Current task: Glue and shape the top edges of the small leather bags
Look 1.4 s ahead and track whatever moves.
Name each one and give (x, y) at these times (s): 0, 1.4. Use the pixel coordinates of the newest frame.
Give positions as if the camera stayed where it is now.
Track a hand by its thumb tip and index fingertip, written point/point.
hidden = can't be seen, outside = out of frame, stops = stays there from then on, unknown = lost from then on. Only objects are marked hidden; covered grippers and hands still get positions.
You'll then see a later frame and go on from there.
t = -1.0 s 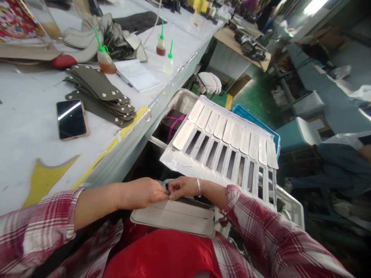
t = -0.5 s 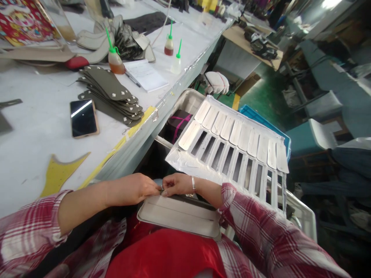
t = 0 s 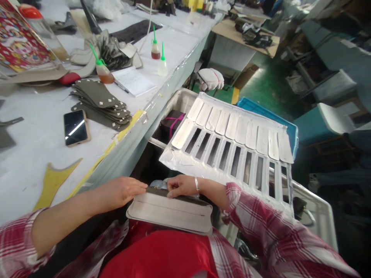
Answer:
left hand: (142, 193)/(149, 194) (189, 229)/(187, 232)
right hand: (168, 198)/(175, 193) (204, 233)/(205, 239)

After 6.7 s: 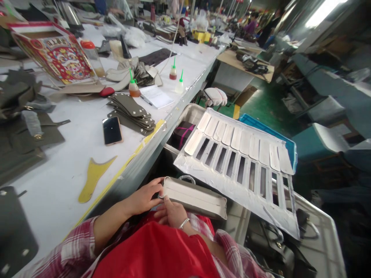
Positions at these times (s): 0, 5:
small olive leather bag with cream panel: (194, 199) (209, 233)
yellow plastic scraper: (94, 175) (203, 236)
left hand: (159, 199)/(160, 197) (208, 263)/(202, 241)
right hand: (167, 193)/(158, 210) (212, 229)/(203, 228)

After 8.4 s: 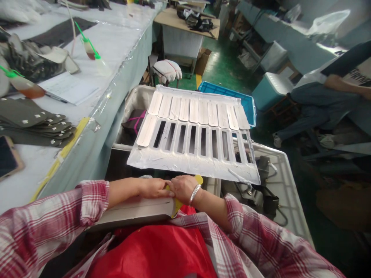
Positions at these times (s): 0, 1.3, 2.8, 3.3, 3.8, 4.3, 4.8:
small olive leather bag with cream panel: (133, 212) (127, 219) (125, 214) (127, 213) (129, 214) (126, 212) (123, 215)
yellow plastic scraper: (179, 196) (195, 203) hidden (196, 231) (190, 226) (187, 224) (183, 232)
left hand: (174, 196)/(174, 193) (164, 235)/(169, 194) (172, 227)/(174, 188) (173, 216)/(172, 187) (174, 214)/(174, 187) (172, 213)/(176, 183) (159, 212)/(174, 187)
right hand: (168, 186)/(171, 187) (194, 184)/(193, 199) unknown

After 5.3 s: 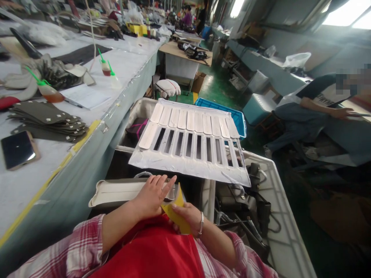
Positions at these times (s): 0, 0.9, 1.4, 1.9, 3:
yellow plastic scraper: (178, 211) (188, 212) (192, 196) (127, 175) (112, 166)
left hand: (163, 202)/(176, 178) (169, 203)/(176, 176) (127, 209)/(125, 191) (78, 174)/(107, 171) (88, 173)/(105, 176)
right hand: (173, 203)/(169, 213) (182, 203)/(177, 211) (187, 187)/(188, 191) (118, 173)/(129, 168) (80, 184)/(97, 180)

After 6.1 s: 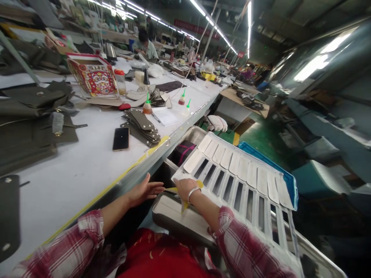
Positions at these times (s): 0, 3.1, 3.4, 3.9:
small olive leather bag with cream panel: (184, 220) (174, 213) (180, 216) (178, 215)
yellow plastic scraper: (184, 195) hidden (217, 212) (220, 208)
left hand: (151, 175)/(166, 186) (194, 236)/(196, 203) (209, 188)/(202, 189) (212, 195)/(206, 207)

